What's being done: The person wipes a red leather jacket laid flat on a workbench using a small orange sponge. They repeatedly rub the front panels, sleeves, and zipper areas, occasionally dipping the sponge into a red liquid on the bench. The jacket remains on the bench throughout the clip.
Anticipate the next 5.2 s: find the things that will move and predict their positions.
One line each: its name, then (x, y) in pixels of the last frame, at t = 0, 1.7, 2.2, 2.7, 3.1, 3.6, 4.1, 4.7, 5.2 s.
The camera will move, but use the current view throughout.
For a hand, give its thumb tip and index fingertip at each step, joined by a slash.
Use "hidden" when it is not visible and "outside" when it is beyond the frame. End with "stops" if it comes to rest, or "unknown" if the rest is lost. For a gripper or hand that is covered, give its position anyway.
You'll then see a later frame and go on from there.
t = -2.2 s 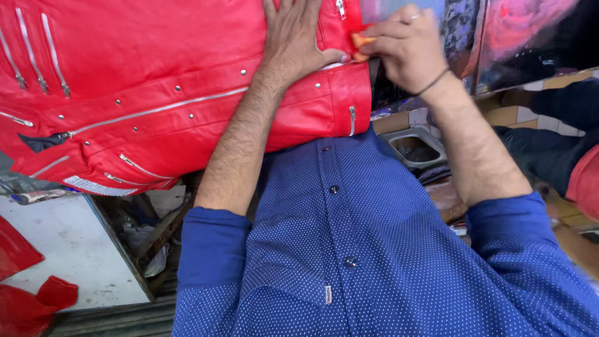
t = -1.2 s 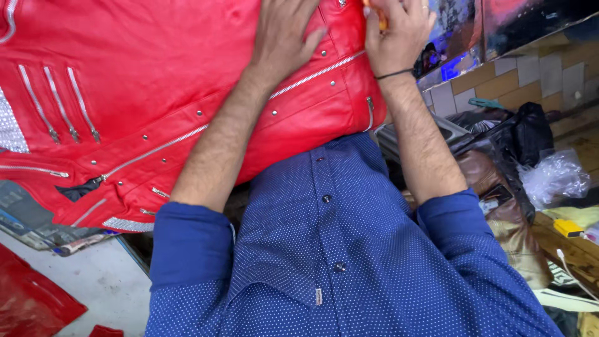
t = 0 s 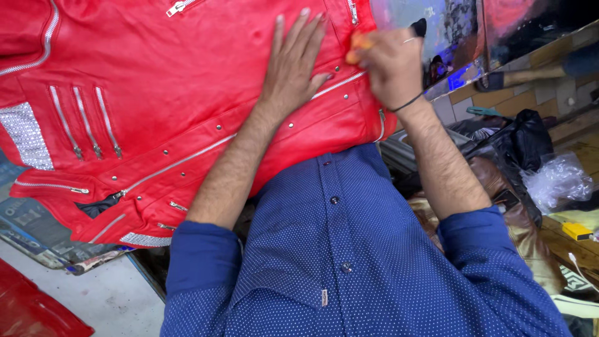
small orange sponge stained red: (358, 47) hidden (409, 48) (412, 35) outside outside outside outside (331, 22)
left hand: (331, 80)/(323, 17) (319, 83)/(304, 37) (318, 87)/(306, 37) (318, 68)/(278, 5) (318, 45)/outside (323, 45)/outside (323, 45)/outside (321, 45)/outside (323, 44)/outside

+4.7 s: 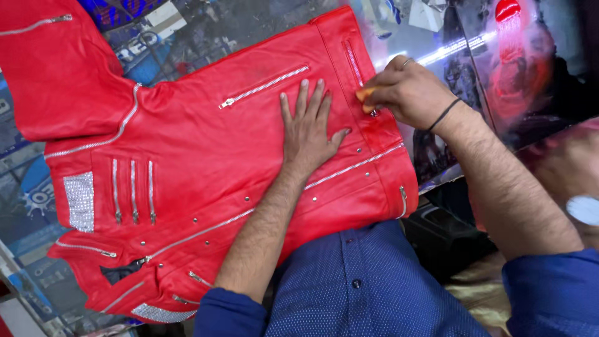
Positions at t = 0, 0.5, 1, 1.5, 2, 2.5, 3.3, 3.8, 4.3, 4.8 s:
small orange sponge stained red: (367, 97) (357, 116) (442, 120) (441, 120) (441, 118) (438, 119) (435, 119) stops
right hand: (374, 110)/(366, 104) (371, 122)/(360, 118) (488, 144)/(507, 134) (448, 122)/(460, 107) (448, 120)/(460, 107) (444, 121)/(455, 109) (443, 121)/(455, 110) (440, 120)/(453, 110) (442, 119)/(455, 109) (439, 121)/(458, 106)

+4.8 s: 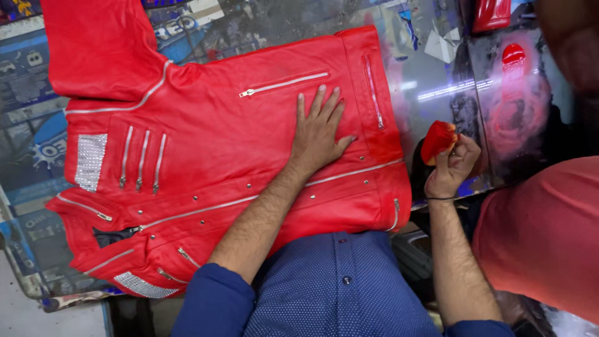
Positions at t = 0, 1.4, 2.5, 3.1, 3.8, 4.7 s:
small orange sponge stained red: (438, 141) (436, 141) (436, 142) (437, 143) (441, 145) (394, 85)
right hand: (443, 147)/(462, 136) (441, 147)/(456, 138) (442, 146)/(457, 138) (440, 147)/(454, 136) (445, 149)/(463, 137) (391, 101)/(396, 83)

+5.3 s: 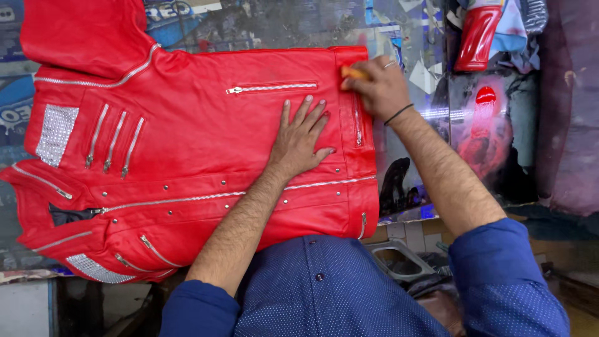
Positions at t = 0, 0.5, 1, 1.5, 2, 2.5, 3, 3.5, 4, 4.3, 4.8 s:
small orange sponge stained red: (353, 77) (350, 50) (375, 46) (387, 91) (391, 122) (386, 153) (378, 151) (369, 170) (385, 164) (373, 162) (355, 174)
left hand: (331, 153)/(327, 114) (332, 152)/(326, 113) (332, 153)/(326, 114) (331, 154)/(326, 115) (333, 154)/(328, 119) (335, 183)/(332, 145) (335, 182)/(333, 144) (335, 183)/(333, 144) (348, 184)/(338, 135) (339, 165)/(341, 133) (328, 177)/(328, 140)
right hand: (360, 81)/(350, 77) (360, 62)/(352, 58) (373, 64)/(367, 57) (384, 106)/(380, 101) (385, 139)/(383, 132) (376, 166)/(373, 161) (366, 158)/(369, 157) (367, 177)/(364, 173) (379, 174)/(383, 161) (371, 174)/(363, 168) (365, 181)/(353, 176)

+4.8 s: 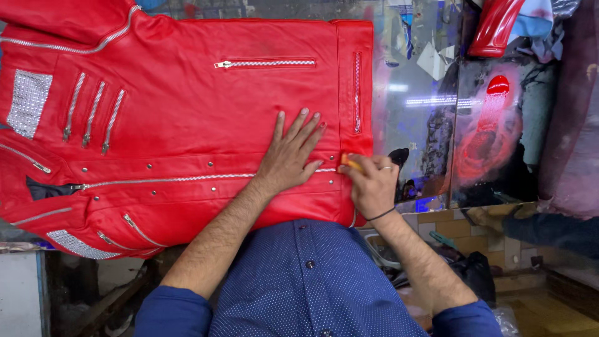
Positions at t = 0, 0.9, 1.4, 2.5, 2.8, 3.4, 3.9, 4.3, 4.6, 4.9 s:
small orange sponge stained red: (350, 163) (401, 148) (389, 147) (356, 25) (419, 53) (530, 106) (490, 152) (492, 153) (491, 122) (493, 125)
left hand: (321, 164)/(323, 124) (324, 165)/(324, 125) (323, 164)/(325, 126) (323, 165)/(323, 137) (315, 168)/(318, 142) (235, 185)/(227, 165) stops
right hand: (360, 171)/(347, 165) (399, 155)/(413, 143) (376, 154)/(383, 148) (361, 30)/(362, 24) (416, 65)/(438, 46) (513, 112)/(527, 103) (489, 154)/(492, 150) (483, 155)/(491, 160) (496, 133)/(496, 128) (508, 135)/(500, 132)

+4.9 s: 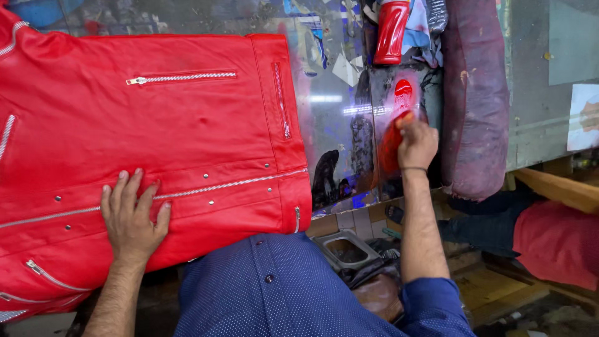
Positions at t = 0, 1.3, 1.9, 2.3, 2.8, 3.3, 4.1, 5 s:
small orange sponge stained red: (402, 124) (403, 143) (300, 146) (293, 146) (259, 103) (226, 59) (221, 41) (210, 68)
red leather jacket: (127, 144) (127, 144) (127, 144) (132, 145) (115, 136) stops
left hand: (166, 203)/(155, 184) (171, 200)/(157, 181) outside outside (134, 104)/(155, 89) (183, 103)/(167, 37) (146, 111)/(123, 48) (149, 110)/(121, 41)
right hand: (414, 131)/(408, 129) (412, 145)/(410, 143) (305, 154)/(323, 145) (298, 156)/(317, 145) (254, 111)/(271, 94) (245, 67)/(236, 62) (213, 57)/(200, 56) (212, 85)/(197, 69)

